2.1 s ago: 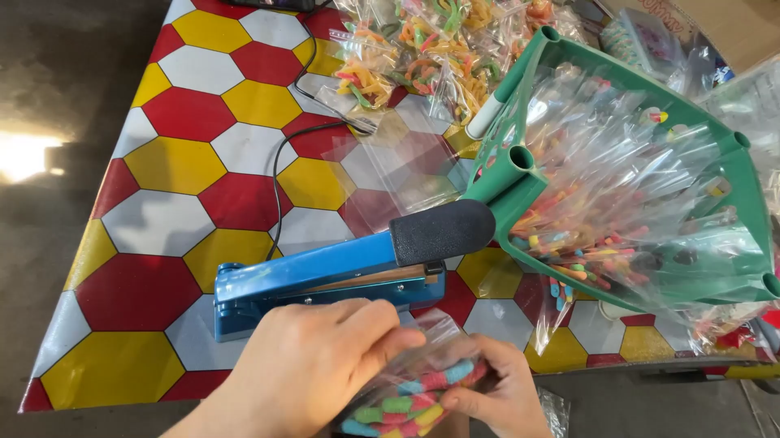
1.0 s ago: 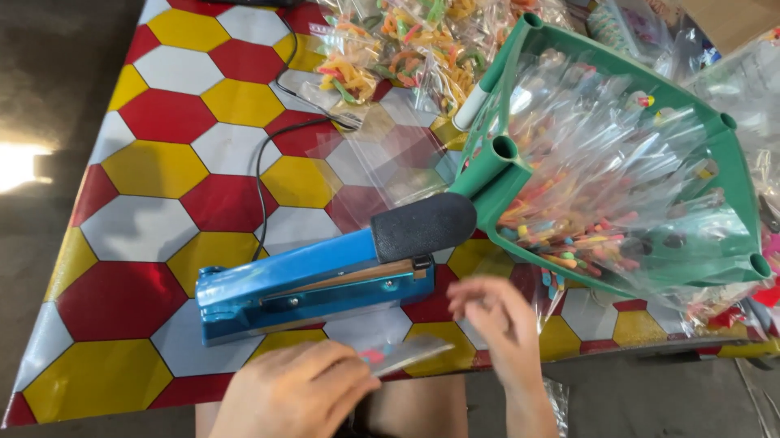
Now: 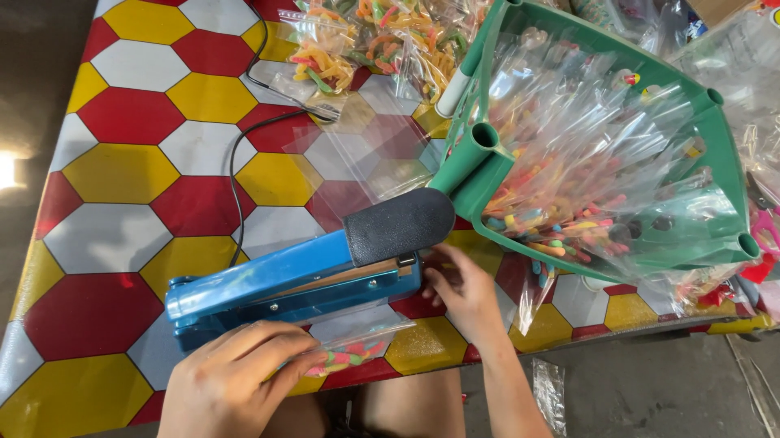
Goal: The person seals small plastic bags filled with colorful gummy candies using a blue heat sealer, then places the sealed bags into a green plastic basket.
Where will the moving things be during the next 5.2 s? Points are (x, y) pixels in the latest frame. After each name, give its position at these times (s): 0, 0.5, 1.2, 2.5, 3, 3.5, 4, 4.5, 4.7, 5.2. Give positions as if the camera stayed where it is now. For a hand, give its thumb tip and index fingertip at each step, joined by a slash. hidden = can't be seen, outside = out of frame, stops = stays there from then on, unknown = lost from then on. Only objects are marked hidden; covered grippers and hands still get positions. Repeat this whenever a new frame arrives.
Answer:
blue heat sealer: (307, 275) (311, 274) (311, 274) (306, 284) (311, 286) (307, 291) stops
clear bag of green, pink and blue gummy worms: (351, 349) (329, 326) (328, 330) (325, 323) (324, 329) stops
left hand: (315, 360)/(311, 346) (211, 283)/(199, 272) (293, 269)/(316, 257) (283, 245)/(315, 260) (245, 246)/(285, 260) (199, 338)/(202, 271) (201, 327)/(202, 272) (146, 328)/(202, 273) (149, 324)/(203, 272) (209, 335)/(185, 279)
right hand: (428, 273)/(428, 248) (361, 270)/(359, 269) (386, 260)/(386, 268) (418, 232)/(400, 227) (432, 240)/(417, 190) (431, 246)/(392, 213) (430, 245)/(392, 210) (431, 245)/(387, 213) (431, 246)/(390, 213) (430, 248)/(385, 220)

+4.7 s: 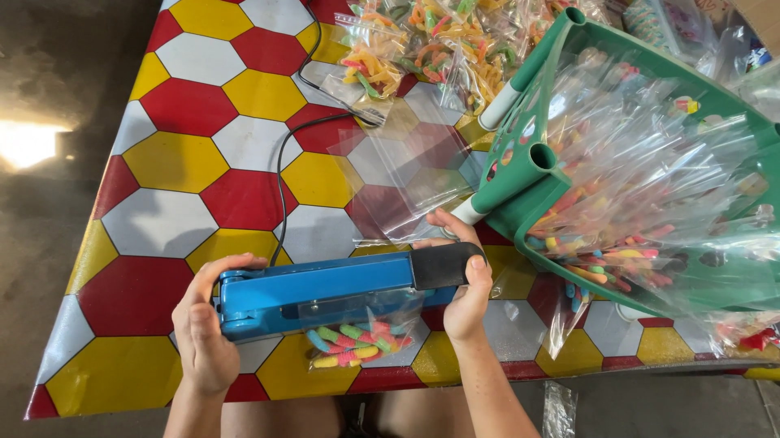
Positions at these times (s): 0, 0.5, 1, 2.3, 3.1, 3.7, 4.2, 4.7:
clear bag of green, pink and blue gummy worms: (358, 332) (358, 332) (358, 332) (358, 332) (358, 332) (366, 331) (451, 369) hidden
left hand: (197, 309)/(245, 262) (252, 326)/(230, 267) (251, 330)/(234, 269) (269, 309)/(235, 269) (266, 311)/(237, 268) (263, 312)/(237, 271) (446, 381)/(419, 364) (353, 400)/(342, 359)
right hand: (477, 258)/(433, 221) (476, 260)/(427, 227) (477, 260)/(430, 223) (418, 308)/(414, 286) (434, 307)/(436, 280) (425, 292)/(425, 294) (486, 352)/(469, 339) unknown

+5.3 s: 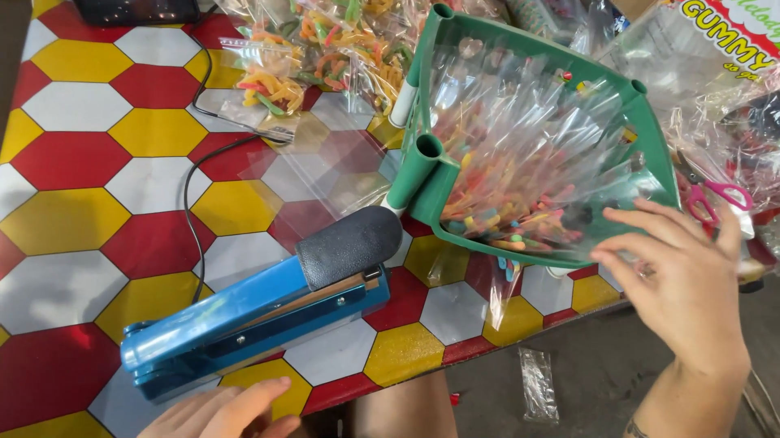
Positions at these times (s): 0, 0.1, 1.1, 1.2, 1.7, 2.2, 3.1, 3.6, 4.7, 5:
clear bag of orange, pink and yellow gummy worms: (579, 219) (570, 229) (385, 369) (357, 374) (317, 351) (308, 350) (275, 359) (297, 358) stops
left hand: (300, 423)/(298, 379) (328, 409)/(320, 375) (306, 374)/(338, 351) (282, 393)/(324, 362) (263, 386)/(240, 362) (252, 402)/(241, 383) (217, 366)/(184, 345) (268, 281)/(286, 274) (248, 299)/(270, 288) (242, 303)/(263, 285)
right hand: (600, 254)/(605, 258) (624, 232)/(629, 243) (454, 342)/(431, 339) (447, 348)/(423, 339) (396, 332)/(399, 311) (370, 350)/(367, 332) (291, 323)/(291, 330) (292, 297)/(307, 294) (327, 264)/(320, 266) (330, 265)/(325, 271)

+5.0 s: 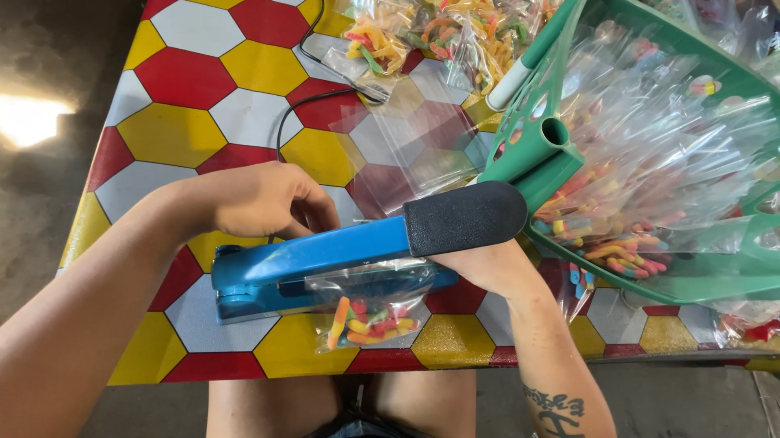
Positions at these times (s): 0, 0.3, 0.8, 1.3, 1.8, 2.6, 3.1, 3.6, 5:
blue heat sealer: (353, 255) (353, 255) (353, 255) (357, 257) (349, 272) stops
left hand: (330, 247)/(348, 236) (322, 252)/(338, 245) (321, 252)/(343, 241) (305, 231)/(335, 252) (292, 225)/(330, 256) (236, 267)/(254, 235) (239, 269)/(254, 237) (241, 272)/(255, 237) (236, 268)/(251, 237)
right hand: (418, 231)/(410, 236) (421, 234)/(414, 241) (428, 235)/(420, 246) (539, 259)/(501, 182) (484, 228)/(464, 177) (488, 230)/(450, 189) (492, 231)/(448, 192) (494, 234)/(445, 197) (492, 232)/(427, 210)

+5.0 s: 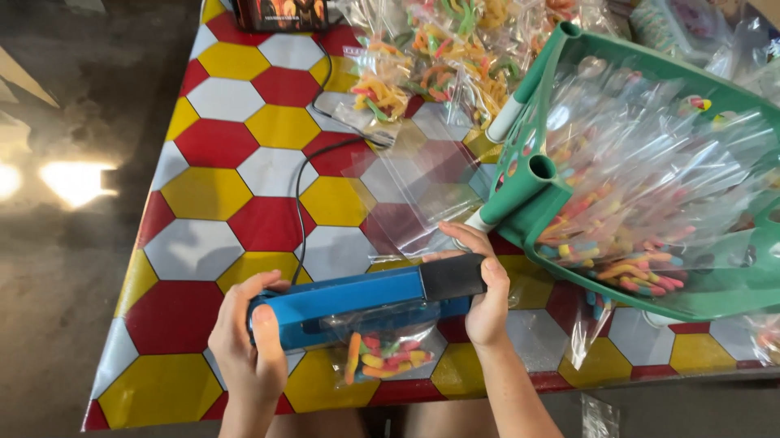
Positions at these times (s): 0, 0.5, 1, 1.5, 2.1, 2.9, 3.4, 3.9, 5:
clear bag of orange, pink and yellow gummy worms: (383, 346) (383, 346) (383, 346) (383, 346) (383, 346) (387, 358) (446, 416) (690, 33) hidden
left hand: (263, 308)/(275, 278) (261, 309)/(273, 280) (285, 319)/(274, 280) (280, 322)/(272, 288) (281, 324)/(272, 290) (285, 340)/(254, 296) outside/(410, 411) (316, 432)/(325, 388) outside/(528, 317)
right hand: (494, 260)/(434, 242) (491, 258)/(432, 256) (528, 266)/(488, 228) (308, 376)/(311, 314) (444, 306)/(445, 288) (441, 344)/(430, 344) outside/(408, 383) outside (730, 374)/(678, 356)

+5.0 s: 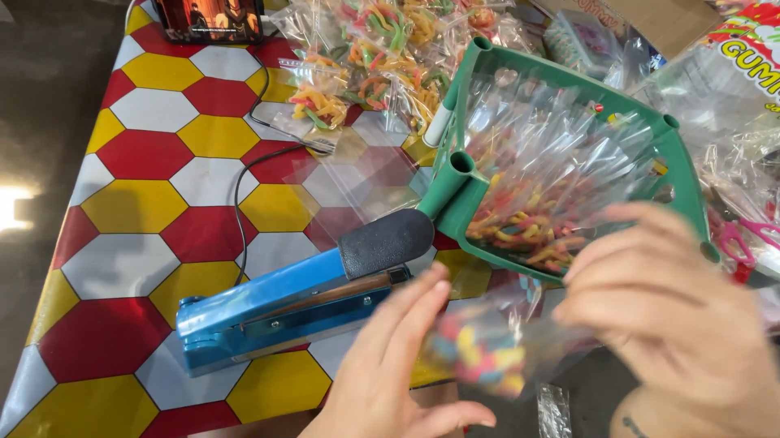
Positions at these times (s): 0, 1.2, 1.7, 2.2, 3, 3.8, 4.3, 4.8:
clear bag of yellow, pink and blue gummy worms: (494, 347) (392, 362) (337, 343) (328, 349) stops
left hand: (483, 417)/(447, 296) (333, 371)/(352, 351) (283, 371)/(288, 353) (279, 380)/(283, 349) (255, 273)/(264, 268) (290, 292)/(307, 278) (280, 292)/(296, 282) (277, 283)/(299, 284)
right hand: (593, 318)/(561, 312) (497, 332)/(465, 324) (413, 330)/(400, 330) (388, 328)/(378, 318) (329, 294)/(326, 298) (365, 279)/(365, 274) (368, 275)/(365, 274) (369, 271)/(362, 274)

